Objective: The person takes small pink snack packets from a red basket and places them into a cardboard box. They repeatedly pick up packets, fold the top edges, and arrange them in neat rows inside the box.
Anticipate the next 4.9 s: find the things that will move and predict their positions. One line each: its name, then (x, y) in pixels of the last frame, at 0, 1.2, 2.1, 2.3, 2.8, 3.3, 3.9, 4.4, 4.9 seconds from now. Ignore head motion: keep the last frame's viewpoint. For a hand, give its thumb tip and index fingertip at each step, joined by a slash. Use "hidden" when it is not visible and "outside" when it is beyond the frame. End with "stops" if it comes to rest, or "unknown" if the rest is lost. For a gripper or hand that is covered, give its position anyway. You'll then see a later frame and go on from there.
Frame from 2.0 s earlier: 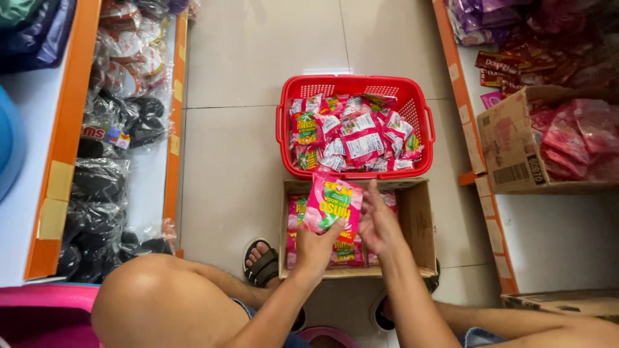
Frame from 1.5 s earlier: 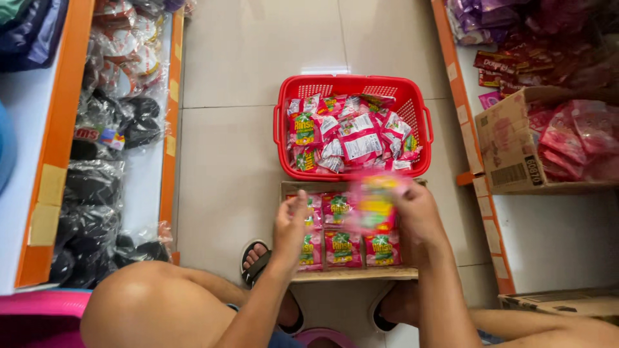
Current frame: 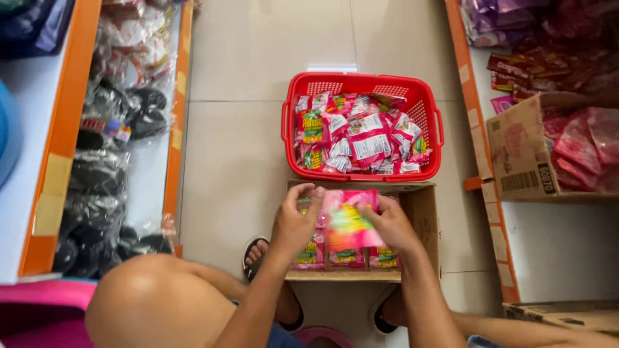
pink Rinso packet: (351, 219) (354, 200) (335, 216) (345, 216) (343, 203) (337, 208) (331, 195) (329, 214) (308, 206)
left hand: (323, 188)/(313, 186) (298, 184)/(294, 188) (330, 202)/(326, 217) (333, 191)/(327, 192) (342, 226)/(333, 218) (330, 218)/(321, 211) (335, 197)/(320, 188) (299, 174)/(284, 169) (299, 173)/(290, 167)
right hand: (351, 208)/(354, 214) (367, 207)/(370, 213) (332, 219)/(334, 222) (343, 218)/(345, 215) (338, 211)/(343, 202) (339, 209)/(340, 197) (353, 186)/(341, 191) (339, 220)/(343, 221) (319, 208)/(319, 217)

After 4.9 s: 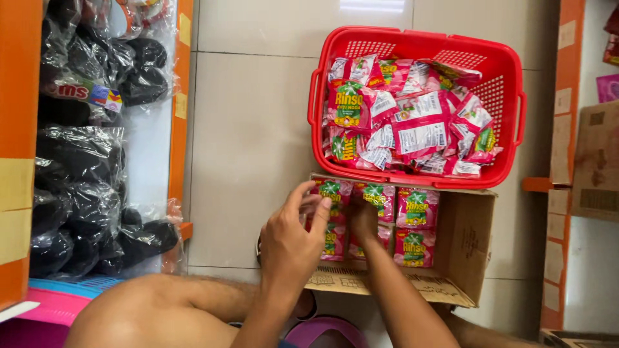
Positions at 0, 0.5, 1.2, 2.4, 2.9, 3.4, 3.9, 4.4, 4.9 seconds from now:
pink Rinso packet: (348, 104) (348, 104) (348, 104) (368, 199) (368, 252) (386, 275) (424, 287) (407, 245) (378, 271)
left hand: (327, 202)/(316, 186) (327, 204)/(319, 186) (331, 211)/(327, 196) (338, 227)/(320, 190) (366, 239)/(354, 235) (382, 259)/(374, 250) (345, 229)/(337, 207) (383, 237)/(362, 205) (400, 271)/(381, 265)
right hand: (344, 204)/(343, 214) (339, 201)/(350, 197) (333, 210)/(332, 206) (379, 190)/(385, 168) (377, 248)/(378, 246) (386, 262)/(385, 265) (436, 262)/(437, 299) (414, 223)/(418, 230) (388, 256)/(386, 250)

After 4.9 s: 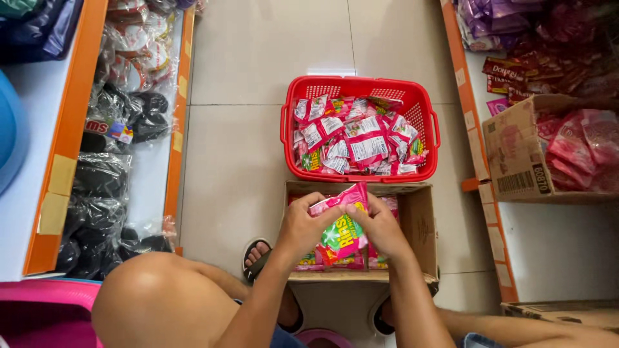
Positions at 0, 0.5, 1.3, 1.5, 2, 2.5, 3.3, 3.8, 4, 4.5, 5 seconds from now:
pink Rinso packet: (340, 226) (342, 220) (381, 222) (380, 216) (352, 205) (330, 203) (340, 217) (338, 219) (341, 216) (347, 207) (332, 231)
left hand: (351, 212)/(340, 216) (347, 226)/(339, 217) (301, 178)/(285, 160) (298, 181)/(291, 168) (349, 218)/(329, 195) (318, 194)/(312, 196) (335, 199)/(328, 211) (328, 204)/(316, 207) (338, 211)/(329, 213) (342, 217)/(331, 199) (311, 218)/(302, 198)
right hand: (344, 207)/(343, 206) (347, 220)/(343, 212) (400, 209)/(400, 206) (402, 200)/(400, 196) (377, 196)/(374, 193) (341, 214)/(332, 205) (344, 195)/(346, 220) (345, 216)/(350, 231) (344, 215)/(350, 227) (341, 221)/(347, 203) (334, 232)/(339, 216)

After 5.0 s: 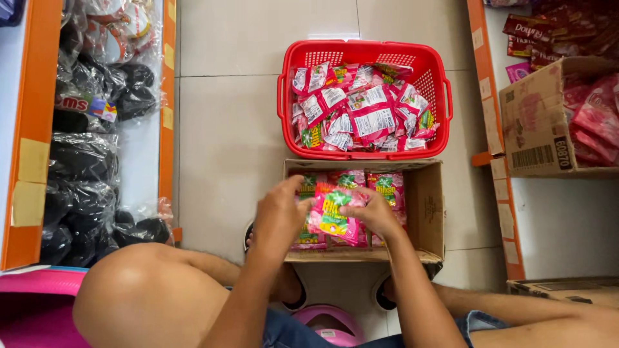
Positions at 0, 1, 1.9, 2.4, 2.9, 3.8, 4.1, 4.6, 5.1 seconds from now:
pink Rinso packet: (336, 213) (307, 225) (308, 232) stops
pink Rinso packet: (371, 114) (371, 114) (371, 114) (372, 113) (371, 143) (346, 192) (378, 187) (344, 212) (343, 190)
left hand: (312, 200)/(303, 179) (305, 175)/(296, 163) (305, 180)/(297, 168) (307, 180)/(300, 168) (312, 182)/(305, 167) (302, 160)/(305, 164) (286, 154)/(289, 157) (343, 199)/(338, 187) (334, 173)/(328, 174)
right hand: (337, 214)/(343, 197) (319, 219)/(320, 219) (321, 192)/(323, 197) (380, 141)/(374, 104) (393, 134)/(388, 133) (356, 171)/(360, 180) (390, 169)/(389, 168) (343, 195)/(348, 192) (348, 184)/(352, 191)

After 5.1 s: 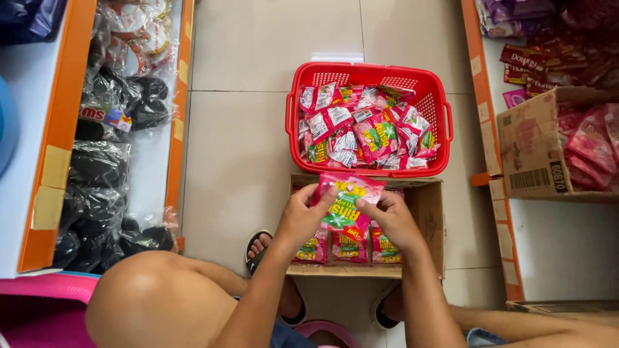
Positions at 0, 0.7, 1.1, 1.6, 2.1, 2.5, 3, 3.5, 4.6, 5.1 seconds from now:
pink Rinso packet: (347, 205) (346, 211) (345, 221) (367, 194) (348, 204) (348, 212) (394, 200) (353, 210) (341, 222) (352, 238)
left hand: (339, 188)/(333, 189) (340, 197)/(334, 200) (343, 200)/(332, 178) (342, 193)/(327, 175) (348, 215)/(337, 191) (345, 216)/(336, 183) (317, 176)/(306, 171) (328, 178)/(308, 183) (333, 186)/(318, 203) (359, 202)/(349, 190)
right hand: (353, 200)/(356, 206) (359, 216)/(356, 197) (347, 237)/(347, 220) (364, 203)/(372, 195) (348, 211)/(350, 203) (353, 189)/(355, 201) (398, 178)/(393, 190) (362, 179)/(363, 196) (346, 224)/(341, 218) (349, 224)/(346, 217)

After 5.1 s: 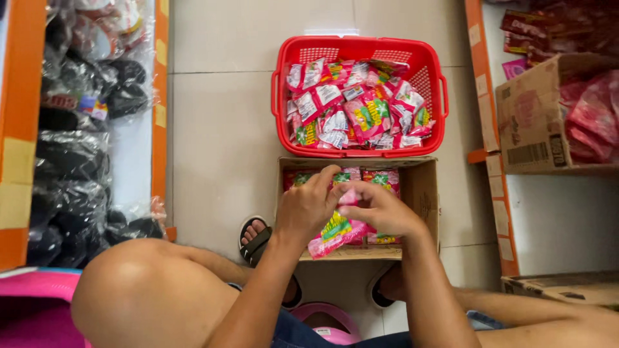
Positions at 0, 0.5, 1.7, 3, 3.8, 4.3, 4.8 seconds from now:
pink Rinso packet: (338, 223) (350, 194) (344, 229) stops
pink Rinso packet: (368, 115) (368, 115) (368, 115) (368, 115) (370, 109) (357, 189) (348, 201)
left hand: (346, 185)/(337, 172) (340, 186)/(337, 190) (337, 198)/(331, 179) (329, 190)/(320, 176) (328, 190)/(321, 177) (354, 183)/(319, 151) (358, 194)/(342, 187)
right hand: (337, 208)/(334, 200) (356, 180)/(360, 183) (351, 220)/(355, 213) (336, 202)/(333, 205) (369, 115)/(397, 117) (368, 181)/(373, 131) (354, 185)/(352, 191)

